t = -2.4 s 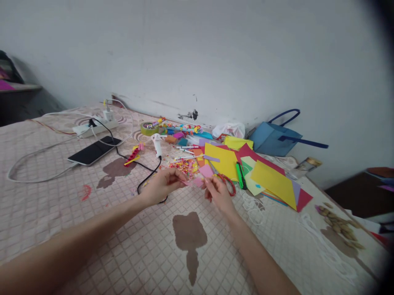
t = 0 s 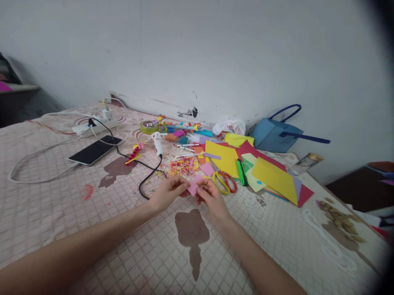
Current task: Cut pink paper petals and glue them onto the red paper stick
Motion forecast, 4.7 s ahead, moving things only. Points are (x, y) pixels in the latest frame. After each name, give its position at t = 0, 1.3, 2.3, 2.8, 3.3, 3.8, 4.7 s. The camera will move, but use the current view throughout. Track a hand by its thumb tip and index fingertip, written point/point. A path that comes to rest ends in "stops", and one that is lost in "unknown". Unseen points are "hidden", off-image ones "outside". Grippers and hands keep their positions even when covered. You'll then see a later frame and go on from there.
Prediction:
left hand: (190, 186)/(190, 188) (187, 186)/(191, 184) (191, 190)/(185, 190) (191, 190)/(187, 182) (193, 190)/(188, 194) stops
right hand: (196, 189)/(199, 186) (194, 193)/(195, 189) (192, 193)/(195, 186) (193, 190)/(195, 194) (196, 189)/(194, 194) stops

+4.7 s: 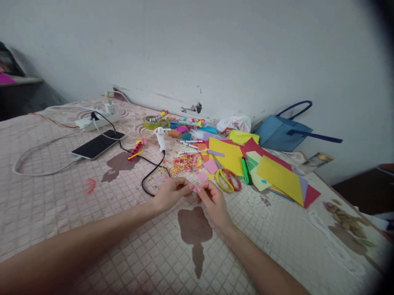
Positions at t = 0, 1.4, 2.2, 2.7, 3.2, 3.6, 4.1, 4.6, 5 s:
small pink paper piece: (195, 188) (194, 189) (186, 201) stops
small pink paper piece: (203, 177) (203, 177) (208, 166) (192, 174) (194, 179) (192, 182) stops
left hand: (195, 187)/(192, 194) (195, 189)/(189, 193) (186, 185)/(189, 171) (190, 181)/(190, 177) (193, 184)/(192, 185) (195, 185)/(191, 186) (196, 186)/(188, 185) (194, 185)/(189, 177) (194, 184)/(189, 185)
right hand: (198, 188)/(199, 195) (205, 184)/(204, 190) (208, 174)/(202, 173) (198, 184)/(201, 174) (198, 184)/(198, 185) (198, 184)/(198, 187) (198, 184)/(199, 188) (196, 184)/(195, 188) (197, 183)/(195, 187)

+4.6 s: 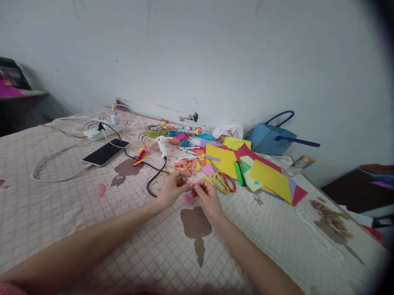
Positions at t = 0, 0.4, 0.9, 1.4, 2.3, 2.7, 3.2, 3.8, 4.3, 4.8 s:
left hand: (195, 185)/(190, 179) (195, 184)/(190, 186) (195, 185)/(190, 187) (195, 185)/(191, 186) (195, 186)/(191, 188) (194, 185)/(189, 188) (194, 187)/(188, 190) stops

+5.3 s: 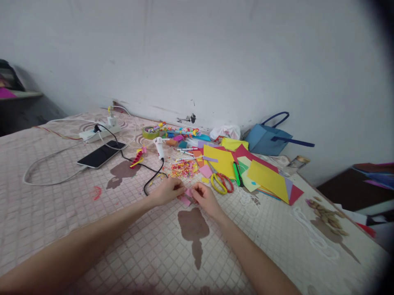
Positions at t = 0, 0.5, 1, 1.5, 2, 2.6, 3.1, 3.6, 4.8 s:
small pink paper piece: (185, 201) (185, 201) (185, 189) (187, 181) (191, 188) (190, 191) (185, 177) (182, 166) (175, 168)
scissors with yellow and red handles: (215, 175) (215, 175) (215, 173) (218, 171) (211, 174) (204, 179) (202, 178) (194, 182) (185, 186)
left hand: (186, 188)/(182, 194) (185, 198)/(185, 197) (188, 190)/(183, 191) (187, 181)/(183, 181) (191, 188)/(188, 188) (193, 191)/(187, 196) (188, 177)/(183, 181) (186, 164)/(183, 171) (181, 165)/(178, 173)
right hand: (192, 190)/(193, 195) (210, 179)/(210, 183) (213, 180)/(214, 181) (219, 176)/(224, 175) (194, 185)/(200, 187) (192, 190)/(198, 187) (198, 185)/(197, 191) (191, 194)/(194, 200) (186, 199)/(191, 204)

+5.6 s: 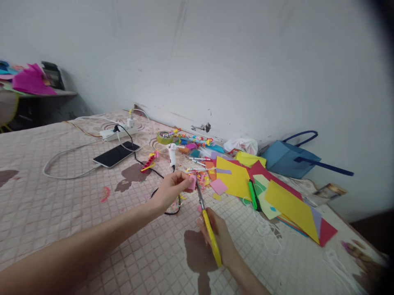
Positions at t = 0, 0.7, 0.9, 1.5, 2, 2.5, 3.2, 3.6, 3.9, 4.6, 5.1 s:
small pink paper piece: (191, 182) (191, 182) (192, 181) (191, 180) (190, 179) (189, 179) (189, 180) (189, 179) (189, 180) (194, 193) (196, 194)
scissors with yellow and red handles: (204, 210) (204, 210) (204, 210) (204, 209) (204, 209) (204, 209) (204, 208) (203, 209) (203, 209) (213, 202) (214, 202)
left hand: (196, 179)/(192, 186) (196, 179)/(192, 186) (196, 178)/(192, 185) (194, 178)/(191, 183) (194, 178)/(191, 182) (193, 177)/(189, 182) (193, 178)/(189, 182) (193, 178)/(189, 182) (193, 178)/(189, 182) (199, 190)/(193, 194) (200, 192)/(193, 195)
right hand: (196, 219)/(202, 225) (196, 220)/(202, 225) (197, 219)/(202, 225) (196, 219)/(202, 225) (196, 220)/(202, 225) (197, 217)/(201, 226) (196, 218)/(203, 227) (195, 219)/(204, 227) (196, 218)/(203, 226) (208, 206)/(209, 219) (205, 207)/(207, 219)

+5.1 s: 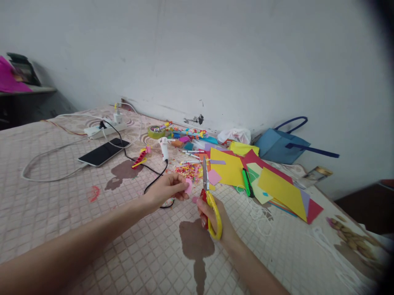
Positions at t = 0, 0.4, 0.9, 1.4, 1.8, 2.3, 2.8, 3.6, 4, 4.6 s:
small pink paper piece: (188, 186) (184, 178) (183, 174) (183, 175) (187, 184) (196, 203) (195, 196) (194, 204) (195, 210) (195, 211)
scissors with yellow and red handles: (206, 193) (200, 197) (198, 200) (197, 200) (203, 195) (211, 189) (213, 188) (212, 189) stops
left hand: (192, 184)/(185, 187) (188, 177)/(183, 181) (185, 173)/(181, 177) (186, 173)/(181, 177) (190, 182)/(184, 185) (194, 200)/(198, 195) (195, 200)/(192, 201) (198, 204)/(192, 207) stops
right hand: (198, 198)/(201, 209) (194, 205)/(198, 214) (191, 209)/(198, 217) (191, 208)/(197, 216) (195, 204)/(200, 210) (198, 204)/(203, 202) (202, 196)/(203, 202) (198, 199)/(203, 201) stops

